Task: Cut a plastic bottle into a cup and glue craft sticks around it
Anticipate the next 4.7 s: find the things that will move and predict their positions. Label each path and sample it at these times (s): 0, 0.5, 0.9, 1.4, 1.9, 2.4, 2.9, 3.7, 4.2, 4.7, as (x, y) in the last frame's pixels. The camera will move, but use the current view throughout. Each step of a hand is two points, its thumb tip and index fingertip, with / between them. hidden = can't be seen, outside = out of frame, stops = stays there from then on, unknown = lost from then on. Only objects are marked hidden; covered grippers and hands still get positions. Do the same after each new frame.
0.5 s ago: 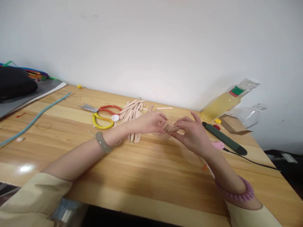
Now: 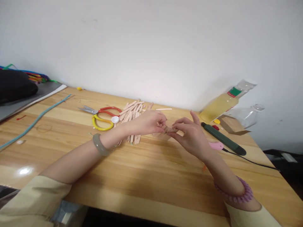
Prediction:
pink hot glue gun: (214, 146) (214, 146) (214, 146) (214, 146) (214, 146) (214, 146) (214, 146) (214, 146) (214, 146) (204, 144)
left hand: (163, 128)/(162, 131) (175, 107)/(182, 114) (219, 166)/(228, 155) (213, 160)/(220, 157) (213, 156)/(217, 156) (198, 151)/(194, 157) (186, 133)/(187, 141) (152, 99)/(152, 99) (135, 107)/(137, 109) (147, 127)/(163, 116)

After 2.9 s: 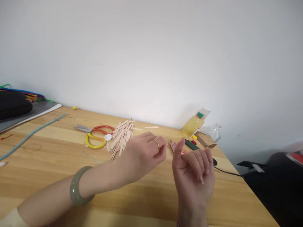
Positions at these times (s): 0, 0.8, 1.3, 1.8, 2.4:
clear plastic cup with craft sticks glued on: (150, 142) (150, 142) (150, 142) (150, 142) (156, 138)
pink hot glue gun: (174, 148) (174, 148) (174, 148) (180, 154) (200, 143)
left hand: (162, 144)/(163, 150) (141, 120)/(142, 119) (127, 126)/(129, 127) (137, 143)/(150, 133) (149, 136)/(147, 137)
right hand: (202, 149)/(207, 175) (195, 142)/(213, 169) (201, 158)/(197, 155) (189, 158)/(182, 154) (196, 155)/(189, 142)

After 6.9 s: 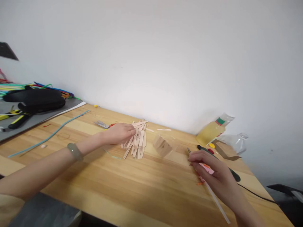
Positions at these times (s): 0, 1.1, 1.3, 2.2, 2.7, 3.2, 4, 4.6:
right hand: (192, 160)/(188, 162) (181, 154)/(180, 157) (180, 155)/(175, 155) (179, 156)/(175, 158) (176, 150)/(174, 150) (175, 149)/(173, 149) (173, 150)/(174, 144) (167, 153)/(168, 153)

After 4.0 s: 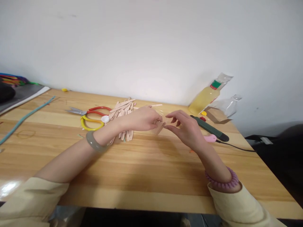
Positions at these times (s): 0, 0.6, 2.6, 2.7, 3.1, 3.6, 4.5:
clear plastic cup with craft sticks glued on: (160, 125) (160, 126) (160, 127) (160, 127) (157, 125) stops
right hand: (165, 125)/(165, 118) (159, 129)/(160, 128) (160, 128)/(162, 129) (160, 129)/(162, 128) (161, 128)/(162, 123) (160, 130)/(161, 128) (159, 131)/(158, 126)

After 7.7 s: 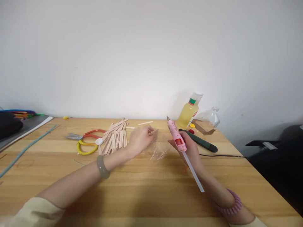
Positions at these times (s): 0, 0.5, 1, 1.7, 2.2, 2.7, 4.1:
clear plastic cup with craft sticks glued on: (157, 146) (157, 146) (155, 147) (155, 148) (155, 147) (156, 147) (149, 130)
pink hot glue gun: (177, 135) (176, 136) (177, 134) (170, 135) (170, 135) (171, 134) (182, 129)
left hand: (153, 133)/(153, 135) (154, 133)/(153, 138) (153, 134)/(153, 140) (152, 135)/(150, 139) (154, 134)/(151, 139) (155, 136)/(150, 143) (137, 132)/(148, 140)
right hand: (168, 140)/(174, 139) (169, 140)/(174, 140) (168, 138)/(174, 137) (164, 140)/(169, 139) (165, 141)/(169, 139) (164, 139)/(168, 138) (173, 131)/(175, 130)

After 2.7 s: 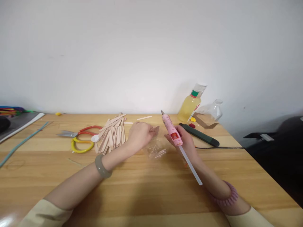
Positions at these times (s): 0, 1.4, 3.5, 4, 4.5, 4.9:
clear plastic cup with craft sticks glued on: (156, 144) (148, 127) (148, 127) (148, 127) (148, 127) (150, 135)
pink hot glue gun: (171, 129) (184, 123) (195, 168) (199, 162) (205, 153) (186, 147)
wooden craft stick: hidden hidden (148, 144) (148, 141) (148, 135) (144, 134)
left hand: (155, 131)/(150, 139) (135, 128)/(147, 136) (153, 144)/(156, 142) (149, 143)/(149, 142) (144, 136)/(144, 134) (140, 134)/(145, 138)
right hand: (165, 135)/(169, 134) (174, 126)/(176, 125) (181, 169)/(171, 151) (184, 162)/(175, 148) (191, 153)/(186, 141) (187, 152)/(187, 148)

